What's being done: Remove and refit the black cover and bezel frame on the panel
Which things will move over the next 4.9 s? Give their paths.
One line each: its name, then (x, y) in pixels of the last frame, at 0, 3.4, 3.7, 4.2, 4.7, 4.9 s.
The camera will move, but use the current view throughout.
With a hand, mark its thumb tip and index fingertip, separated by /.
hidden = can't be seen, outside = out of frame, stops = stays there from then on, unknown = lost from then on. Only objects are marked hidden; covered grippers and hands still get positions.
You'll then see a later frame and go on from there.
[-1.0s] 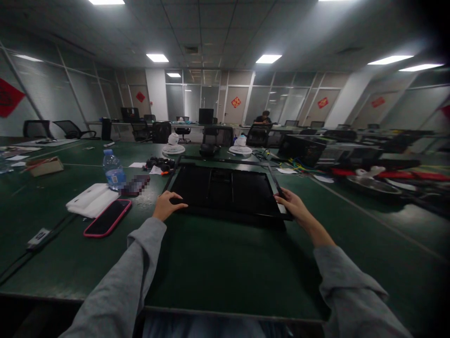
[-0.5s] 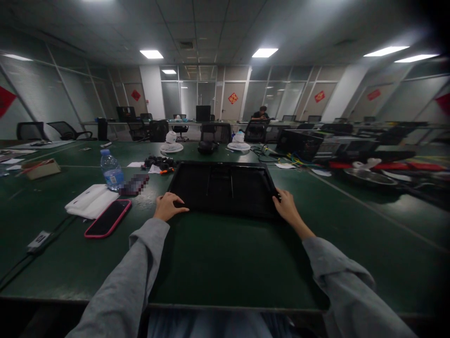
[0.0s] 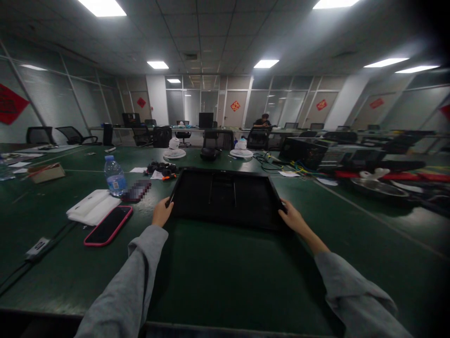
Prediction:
black rectangular bezel frame: (225, 198) hidden hidden hidden (345, 175) (286, 171)
black monitor back cover panel: (225, 199) hidden hidden hidden (368, 210) (368, 210)
left hand: (172, 203)/(172, 199) (169, 203)/(170, 199) (168, 203)/(170, 200) (147, 196)/(135, 188) (170, 201)/(174, 196) (170, 201)/(173, 194)

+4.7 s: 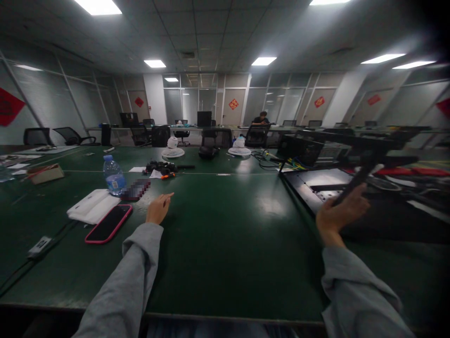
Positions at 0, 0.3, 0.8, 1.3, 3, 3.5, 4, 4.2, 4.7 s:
black rectangular bezel frame: (337, 169) (281, 167) (224, 189) (221, 203) (222, 193) (227, 183) (228, 180) (228, 180) (225, 192)
black monitor back cover panel: (362, 204) (362, 204) (362, 204) (362, 204) (355, 200) (276, 198) (227, 196) stops
left hand: (169, 199)/(173, 193) (169, 198)/(172, 191) (170, 198)/(169, 191) (170, 204)/(168, 202) (186, 210)/(179, 208) (184, 205)/(177, 204) (185, 204)/(179, 202) (185, 204)/(178, 202) (189, 211)/(182, 206)
right hand: (323, 196)/(350, 184) (304, 192)/(322, 179) (278, 196)/(283, 184) (271, 205)/(267, 198) (346, 207)/(376, 194) unknown

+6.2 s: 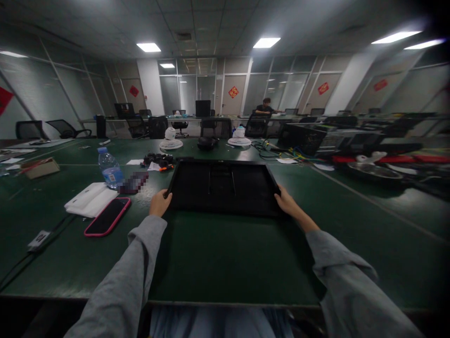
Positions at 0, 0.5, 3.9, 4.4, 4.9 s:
black rectangular bezel frame: (224, 186) (223, 186) (291, 158) (228, 177) (222, 194)
black monitor back cover panel: (224, 187) (223, 187) (352, 189) stops
left hand: (171, 194)/(170, 190) (170, 192)/(170, 192) (170, 196)/(176, 197) (171, 191)/(167, 178) (169, 198)/(173, 193)
right hand: (274, 193)/(274, 181) (269, 189)/(271, 180) (305, 182)/(325, 168) (282, 183)/(289, 172) (272, 195)/(271, 190)

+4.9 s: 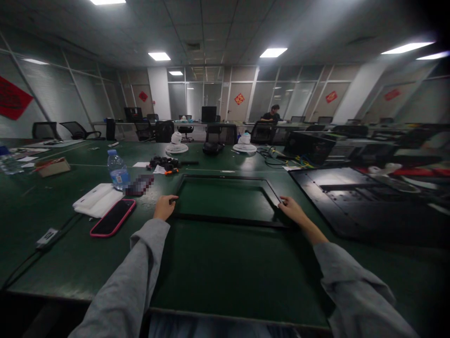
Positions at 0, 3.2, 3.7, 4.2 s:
black rectangular bezel frame: (227, 200) (233, 170) (233, 174) (231, 188)
black monitor back cover panel: (367, 203) (244, 188) (232, 190) (229, 193)
left hand: (173, 202)/(178, 197) (187, 198)/(181, 197) (188, 200)/(182, 197) (192, 205)/(185, 200)
right hand: (278, 204)/(278, 199) (284, 198)/(289, 186) (277, 196)/(273, 191) (291, 188)/(283, 186)

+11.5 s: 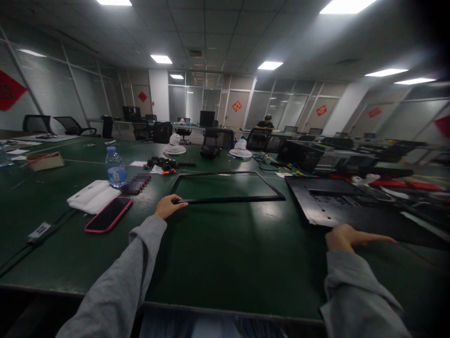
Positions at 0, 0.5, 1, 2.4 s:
black rectangular bezel frame: (223, 187) (223, 177) (227, 183) (226, 192)
left hand: (187, 203)/(182, 201) (185, 198)/(180, 197) (187, 201)/(182, 197) (176, 197)/(176, 187)

